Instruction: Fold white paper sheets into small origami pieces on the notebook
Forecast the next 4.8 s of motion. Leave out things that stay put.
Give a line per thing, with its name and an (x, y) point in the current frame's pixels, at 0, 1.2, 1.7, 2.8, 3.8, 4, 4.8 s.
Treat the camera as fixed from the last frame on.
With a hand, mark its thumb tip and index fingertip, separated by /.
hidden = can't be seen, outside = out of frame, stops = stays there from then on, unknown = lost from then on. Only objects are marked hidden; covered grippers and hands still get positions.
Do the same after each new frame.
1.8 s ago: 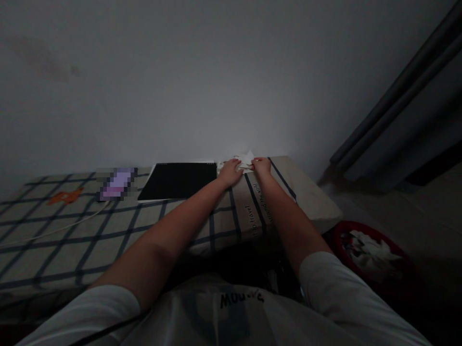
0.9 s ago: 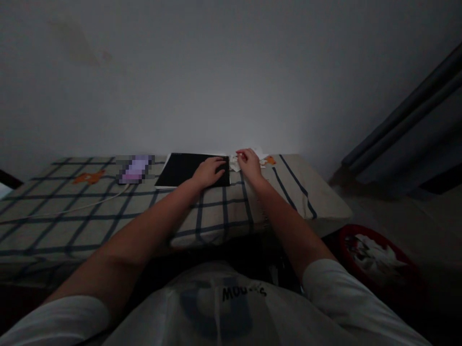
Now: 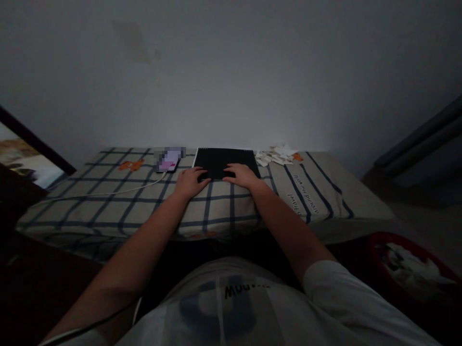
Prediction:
white paper sheet: hidden (213, 169) (213, 171) (199, 140) (225, 156) (224, 158) (227, 161)
left hand: (209, 179)/(207, 172) (208, 179)/(212, 176) (205, 179)/(212, 176) (174, 142)/(174, 137) (212, 161)/(213, 161) (207, 160)/(207, 161) (223, 173)/(226, 170)
right hand: (223, 179)/(222, 171) (225, 166)/(222, 166) (225, 167)/(222, 166) (223, 175)/(219, 173) (238, 166)/(233, 160) (240, 167)/(234, 164) (232, 174)/(231, 172)

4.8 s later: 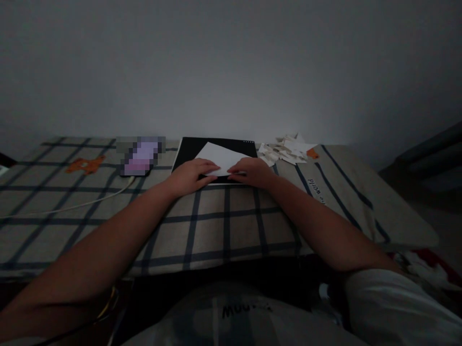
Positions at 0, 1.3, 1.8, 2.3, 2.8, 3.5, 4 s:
left hand: (215, 177)/(219, 171) (218, 180)/(223, 166) (215, 175)/(217, 163) (217, 173)/(217, 165) (219, 171)/(218, 163) (227, 167)/(217, 170) (228, 169)/(224, 164)
right hand: (227, 176)/(226, 173) (239, 158)/(235, 150) (232, 170)/(224, 166) (236, 167)/(229, 159) (234, 165)/(227, 148) (237, 166)/(232, 141) (238, 167)/(232, 143)

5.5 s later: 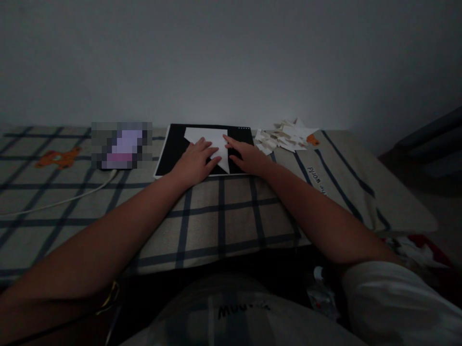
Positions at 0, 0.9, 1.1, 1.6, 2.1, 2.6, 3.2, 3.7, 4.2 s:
right hand: (232, 158)/(221, 135) (235, 154)/(221, 136) (236, 153)/(225, 131) (236, 153)/(224, 131) (237, 153)/(226, 131) (230, 158)/(222, 134) (232, 157)/(223, 156) (229, 156)/(223, 155) (224, 162)/(223, 158)

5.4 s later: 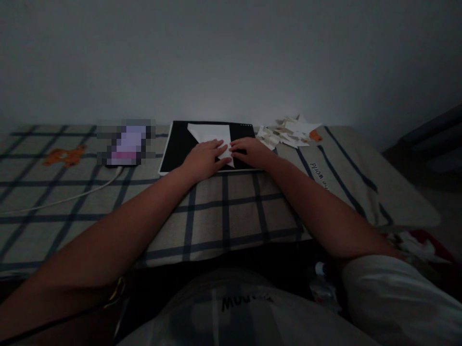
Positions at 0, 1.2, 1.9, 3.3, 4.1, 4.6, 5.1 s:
white paper sheet: (217, 137) (217, 137) (217, 138) (221, 142) (224, 149) (223, 149) (226, 145)
left hand: (229, 159)/(228, 147) (231, 161)/(232, 148) (235, 169)/(230, 147) (229, 171)/(235, 158) (226, 166)/(229, 151) (222, 165)/(227, 151) (217, 158)/(222, 150)
right hand: (231, 155)/(225, 154) (232, 157)/(226, 158) (232, 161)/(225, 156) (236, 151)/(227, 146) (235, 152)/(230, 151) (238, 149)/(230, 150) (237, 153)/(233, 154)

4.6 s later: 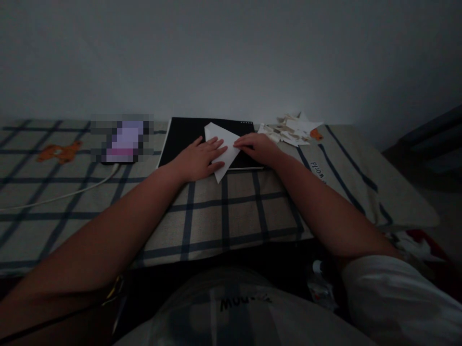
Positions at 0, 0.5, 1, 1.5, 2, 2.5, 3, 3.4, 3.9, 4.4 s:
white paper sheet: (222, 147) (225, 143) (225, 141) (226, 141) (226, 140) (227, 141) (227, 141) (226, 137) (226, 141) (224, 142)
left hand: (222, 164)/(227, 149) (216, 156)/(221, 148) (216, 151)/(219, 147) (215, 153)/(219, 148) (215, 153)/(218, 148) (215, 153)/(220, 147) (215, 153)/(220, 147) (214, 154)/(220, 147) (215, 154)/(220, 147) (217, 146)/(216, 147)
right hand: (238, 147)/(230, 148) (237, 151)/(233, 152) (234, 153)/(226, 151) (235, 153)/(227, 150) (240, 150)/(231, 150) (240, 148)/(231, 149) (239, 149)/(230, 150) (228, 161)/(219, 163) (233, 152)/(228, 154) (232, 151)/(229, 154)

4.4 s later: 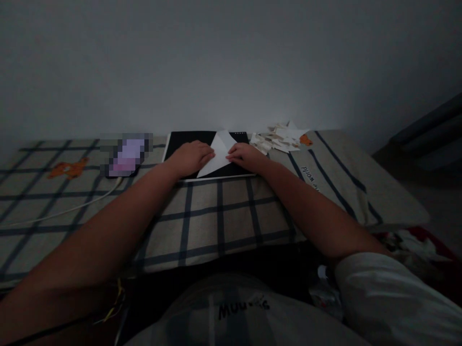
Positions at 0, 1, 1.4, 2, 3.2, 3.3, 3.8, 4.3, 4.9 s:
left hand: (214, 156)/(213, 157) (213, 150)/(219, 144) (214, 144)/(217, 142) (211, 158)/(218, 142) (205, 183)/(217, 152) (208, 179)/(216, 152) (209, 161)/(216, 153) (204, 176)/(216, 151) (211, 149)/(213, 149)

